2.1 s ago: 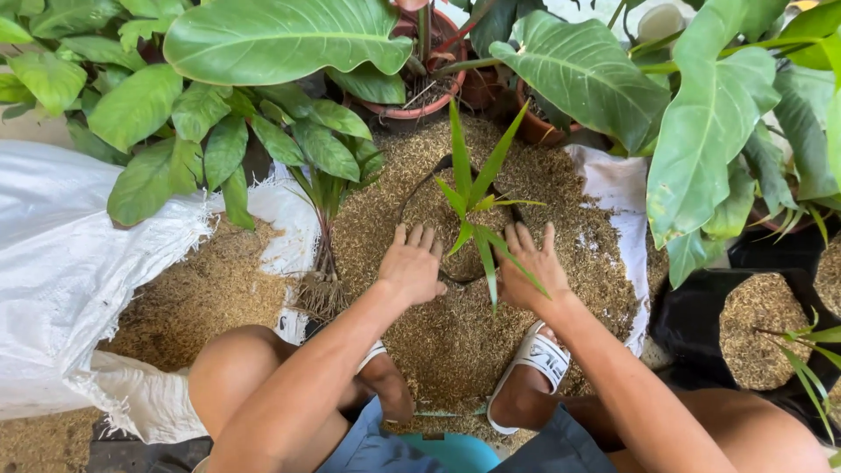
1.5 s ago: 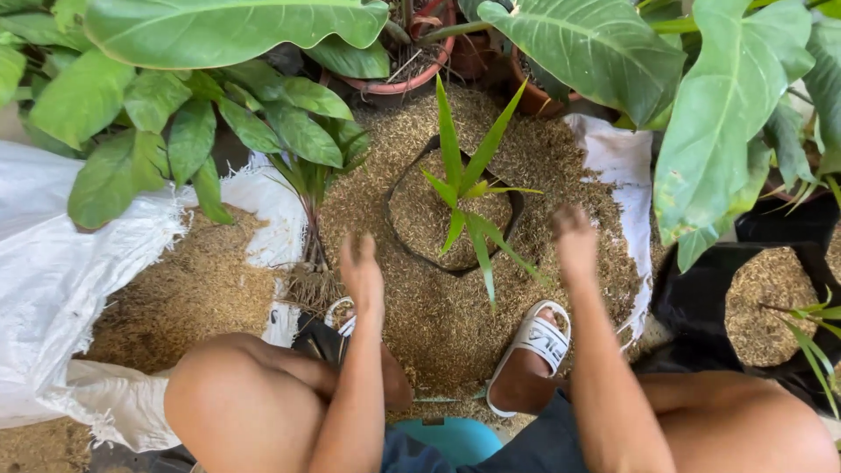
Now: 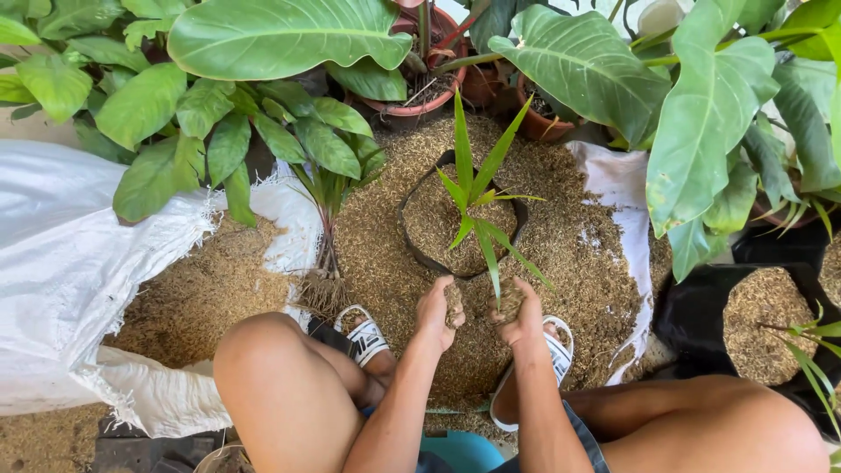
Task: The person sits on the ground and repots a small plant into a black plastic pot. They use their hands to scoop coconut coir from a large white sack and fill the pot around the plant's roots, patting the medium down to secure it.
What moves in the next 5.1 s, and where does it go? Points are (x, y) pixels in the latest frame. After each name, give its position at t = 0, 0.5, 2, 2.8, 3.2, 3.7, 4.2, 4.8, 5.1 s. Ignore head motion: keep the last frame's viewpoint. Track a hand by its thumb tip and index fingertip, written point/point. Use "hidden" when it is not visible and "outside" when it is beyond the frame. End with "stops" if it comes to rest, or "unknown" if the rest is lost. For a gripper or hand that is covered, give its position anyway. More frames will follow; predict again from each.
left hand: (451, 277)/(454, 290) (427, 196)/(427, 206) (437, 201)/(443, 190) (461, 269)/(442, 265) (436, 227)/(460, 187) (448, 286)/(428, 268) (445, 242)/(439, 247) (381, 178)/(399, 185) (376, 182)/(401, 186)
right hand: (514, 277)/(505, 287) (522, 197)/(511, 200) (480, 200)/(465, 178) (473, 266)/(468, 254) (500, 209)/(467, 197) (476, 273)/(476, 251) (460, 261)/(457, 259) (530, 189)/(518, 192) (539, 181)/(524, 193)

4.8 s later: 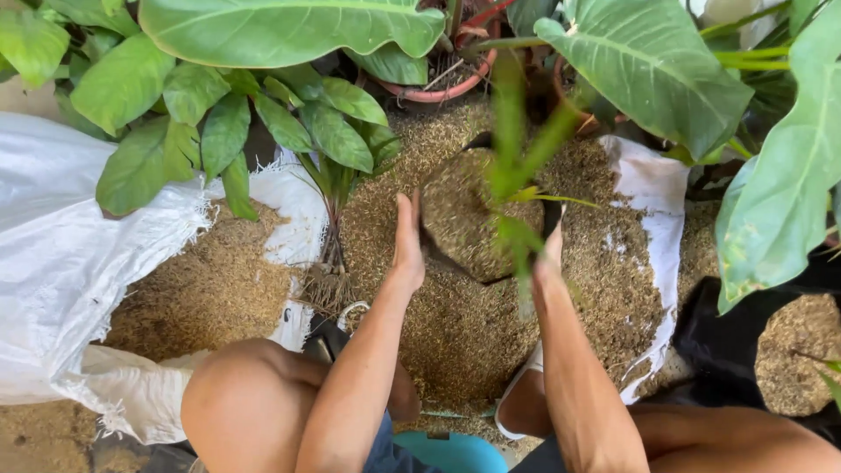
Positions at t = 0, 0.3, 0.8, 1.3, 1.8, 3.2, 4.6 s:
left hand: (397, 188)/(416, 188) (391, 191)/(418, 189) (389, 199)/(418, 205) (465, 230)/(457, 200) (462, 242)/(456, 209) (423, 234)/(412, 244) (459, 173)/(457, 185)
right hand: (563, 199)/(547, 197) (576, 193)/(554, 199) (571, 217)/(535, 205) (535, 229)/(537, 224) (495, 254)/(509, 219) (455, 256)/(455, 262) (495, 196)/(476, 180)

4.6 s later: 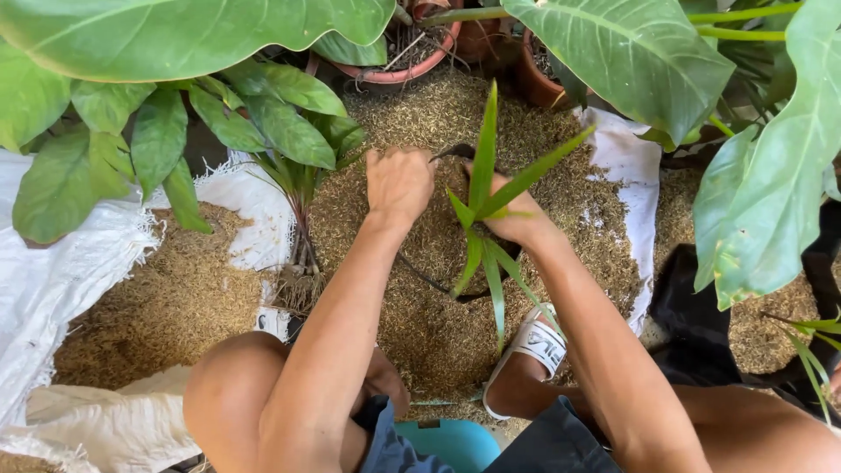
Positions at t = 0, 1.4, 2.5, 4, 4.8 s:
left hand: (431, 167)/(430, 179) (495, 263)/(504, 273) (500, 264)/(514, 230) (455, 275)/(450, 238) (435, 233)/(449, 208)
right hand: (470, 193)/(449, 176) (518, 274)/(514, 293) (521, 227)/(522, 241) (470, 262)/(472, 223) (471, 239)/(463, 232)

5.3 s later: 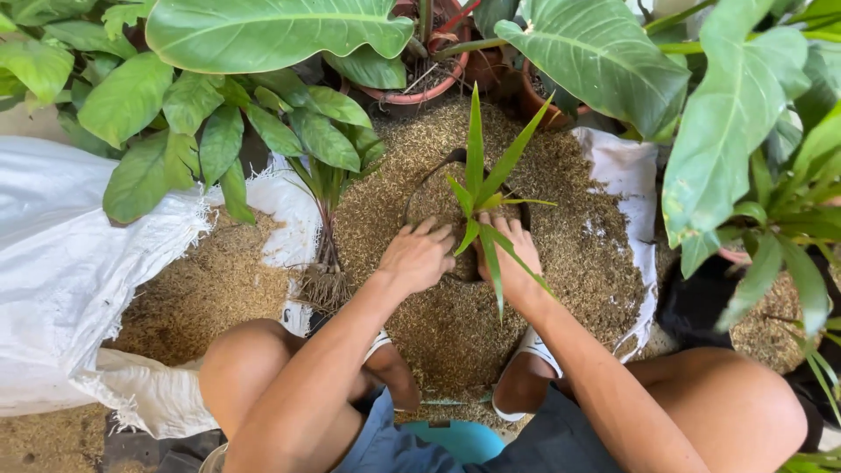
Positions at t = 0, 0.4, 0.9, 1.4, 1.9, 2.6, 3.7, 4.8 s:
left hand: (452, 263)/(452, 244) (432, 272)/(441, 265) (434, 270)/(437, 269) (432, 269)/(441, 256) (448, 234)/(432, 210) (456, 231)/(463, 211) (450, 232)/(453, 222) (464, 236)/(458, 224)
right hand: (481, 250)/(481, 227) (457, 299)/(457, 280) (463, 283)/(455, 283) (461, 279)/(455, 282) (480, 267)/(489, 245) (478, 234)/(475, 213) (482, 228)/(474, 221) (503, 234)/(504, 226)

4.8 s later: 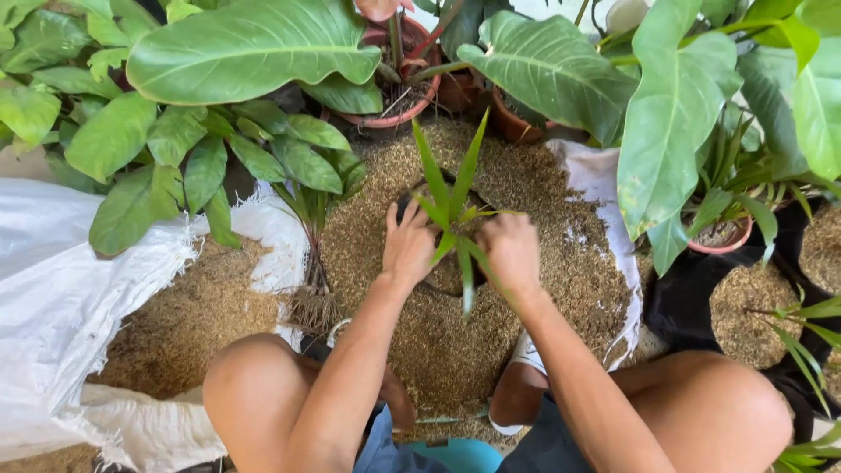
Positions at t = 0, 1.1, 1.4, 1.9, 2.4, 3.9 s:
left hand: (446, 242)/(439, 232) (427, 250)/(430, 242) (421, 238)/(431, 220) (425, 263)/(424, 235) (430, 258)/(431, 260) (397, 243)/(390, 258)
right hand: (484, 239)/(485, 232) (459, 246)/(459, 243) (459, 240)/(456, 230) (471, 274)/(456, 246) (465, 258)/(464, 254) (510, 228)/(506, 240)

